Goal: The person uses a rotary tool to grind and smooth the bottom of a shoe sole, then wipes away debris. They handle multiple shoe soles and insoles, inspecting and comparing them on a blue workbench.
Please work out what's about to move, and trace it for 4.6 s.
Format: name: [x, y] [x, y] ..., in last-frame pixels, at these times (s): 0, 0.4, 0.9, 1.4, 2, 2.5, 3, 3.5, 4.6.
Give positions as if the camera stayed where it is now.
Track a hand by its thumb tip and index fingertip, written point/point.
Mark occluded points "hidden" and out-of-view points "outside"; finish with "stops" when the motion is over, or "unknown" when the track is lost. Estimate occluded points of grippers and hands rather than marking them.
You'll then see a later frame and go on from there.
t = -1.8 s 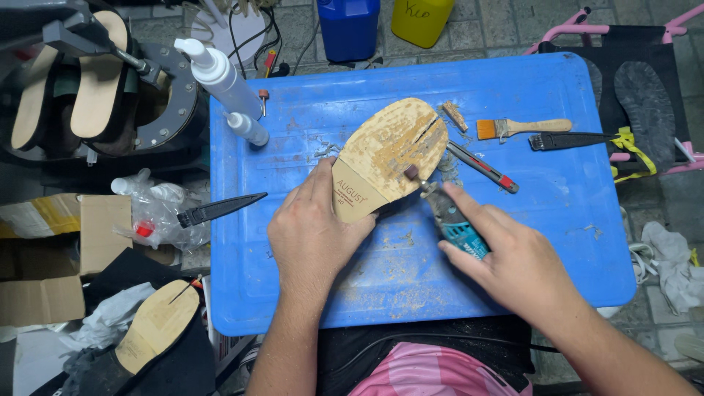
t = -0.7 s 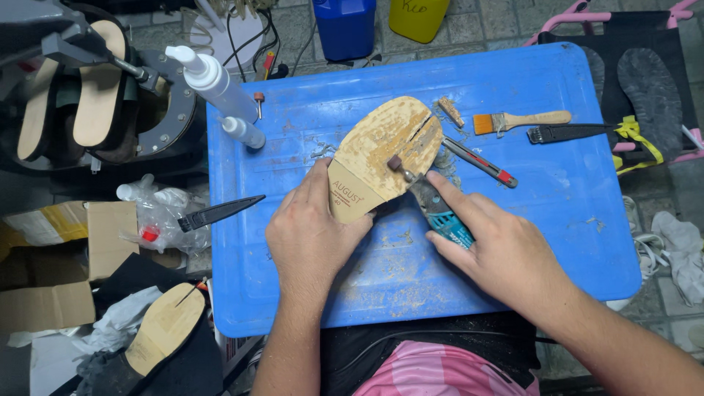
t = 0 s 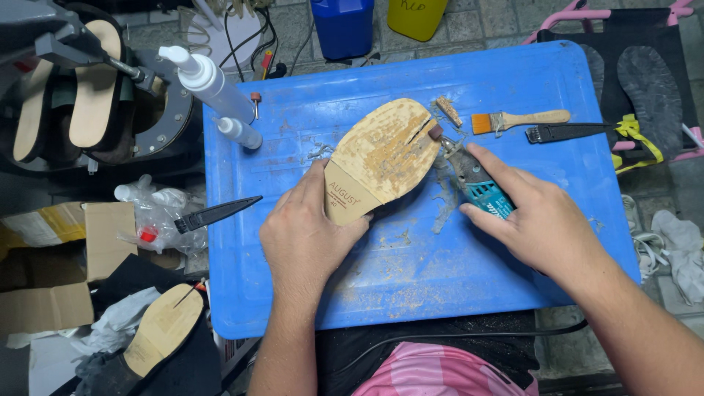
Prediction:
teal Makita rotary tool: [491, 199] [480, 211] [482, 205] [466, 222] [478, 212] [486, 206] [468, 224] [497, 191] [451, 239]
right hand: [464, 213]/[470, 142] [453, 226]/[460, 155] [457, 216]/[466, 148] [447, 234]/[447, 165] [453, 226]/[461, 160] [464, 216]/[470, 149] [447, 241]/[447, 173] [472, 203]/[476, 134] [436, 255]/[434, 185]

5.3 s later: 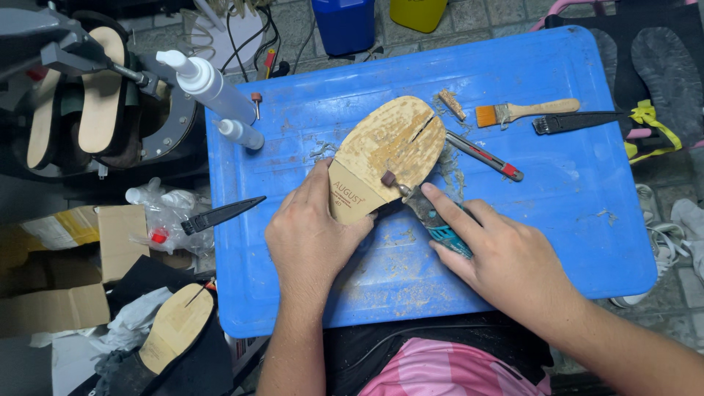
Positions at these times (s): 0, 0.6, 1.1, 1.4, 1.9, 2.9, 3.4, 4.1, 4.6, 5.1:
teal Makita rotary tool: [449, 239] [461, 216] [469, 214] [464, 205] [453, 211] [481, 197] [494, 187] [490, 196] [492, 194] [492, 201]
right hand: [435, 252]/[428, 185] [446, 232]/[443, 160] [452, 229]/[456, 157] [448, 219]/[449, 144] [441, 228]/[433, 151] [459, 214]/[462, 141] [470, 202]/[474, 129] [464, 214]/[467, 138] [469, 213]/[467, 141] [474, 219]/[465, 142]

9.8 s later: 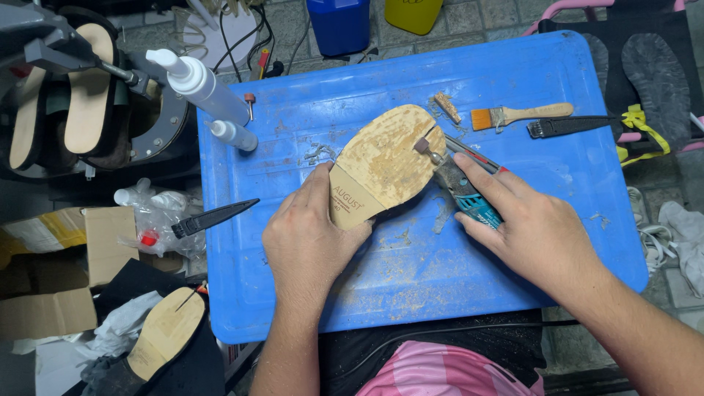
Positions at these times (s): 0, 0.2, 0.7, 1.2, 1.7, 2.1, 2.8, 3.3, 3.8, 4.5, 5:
black leather loafer with tan sanded sole: [384, 164] [384, 164] [384, 166] [378, 160] [369, 119] [375, 123] [376, 127] stops
teal Makita rotary tool: [480, 209] [479, 209] [477, 211] [491, 208] [488, 177] [473, 190] [471, 198] [470, 200] [465, 205] [461, 210] [451, 222]
left hand: [365, 216]/[324, 165] [366, 216]/[326, 163] [364, 216]/[326, 165] [365, 219]/[320, 155] [349, 176]/[323, 108] [352, 178]/[328, 109] [352, 181]/[328, 114] [350, 183]/[327, 114] [350, 182]/[327, 115] [354, 178]/[327, 114] [354, 173]/[328, 115]
right hand: [462, 224]/[462, 156] [462, 225]/[461, 157] [463, 227]/[461, 160] [468, 212]/[453, 153] [500, 179]/[482, 116] [478, 189]/[456, 131] [472, 194]/[447, 138] [469, 198]/[446, 140] [459, 208]/[442, 148] [452, 213]/[435, 155] [440, 230]/[420, 171]

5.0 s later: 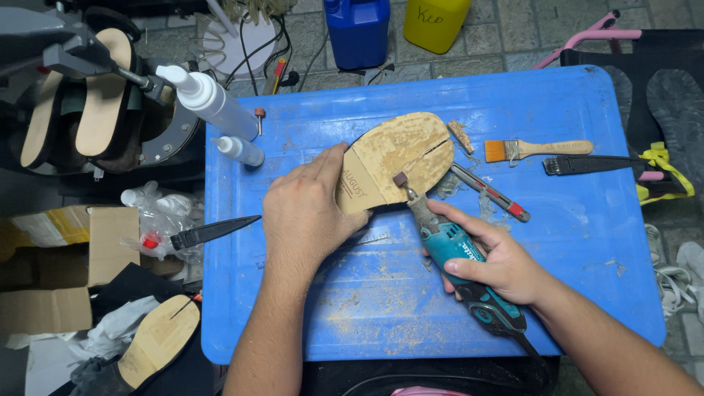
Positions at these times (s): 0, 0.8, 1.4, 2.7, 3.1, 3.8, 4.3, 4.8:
black leather loafer with tan sanded sole: [391, 163] [392, 164] [392, 164] [395, 168] [385, 226] stops
teal Makita rotary tool: [459, 261] [458, 263] [455, 262] [527, 204] [573, 186] [601, 183] [564, 187] [546, 193]
left hand: [363, 204]/[341, 144] [359, 203]/[340, 145] [365, 199]/[341, 140] [381, 220]/[353, 141] [520, 275]/[489, 169] [442, 246]/[431, 229] [334, 175]/[327, 180] [351, 121]/[355, 124]
right hand: [447, 269]/[430, 205] [445, 272]/[432, 208] [437, 273]/[425, 211] [539, 199]/[516, 156] [563, 178]/[562, 144] [578, 208]/[570, 153] [534, 194]/[564, 151] [519, 197]/[552, 148]

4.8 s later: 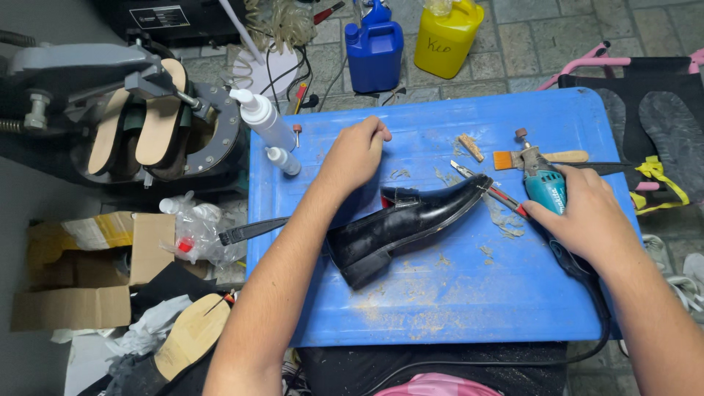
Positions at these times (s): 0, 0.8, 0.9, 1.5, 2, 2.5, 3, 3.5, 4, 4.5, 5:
black leather loafer with tan sanded sole: [403, 227] [403, 227] [403, 227] [403, 227] [403, 227] [424, 232] [128, 301] [112, 302] [130, 295] stops
teal Makita rotary tool: [552, 204] [566, 208] stops
thin metal ruler: [320, 245] [320, 245] [320, 245] [320, 245] [320, 245] [320, 245] [320, 245] [320, 245] [320, 245] [379, 223] [350, 222]
left hand: [379, 133]/[381, 136] [409, 125]/[408, 131] [407, 125]/[406, 131] [562, 214]/[552, 163] [588, 265]/[590, 195] [421, 254]/[393, 229] [135, 346]/[104, 353] [129, 319]/[111, 311] [606, 395]/[626, 323] [360, 243]/[356, 221] [327, 245]/[327, 231]
right hand: [527, 209]/[557, 166] [349, 218]/[348, 176] [373, 173]/[387, 118] [438, 96]/[448, 71] [423, 139]/[427, 115] [468, 192]/[473, 163] [382, 255]/[372, 222] [386, 224]/[380, 207] [357, 200]/[356, 183] [593, 203]/[609, 171] [538, 229]/[577, 179]

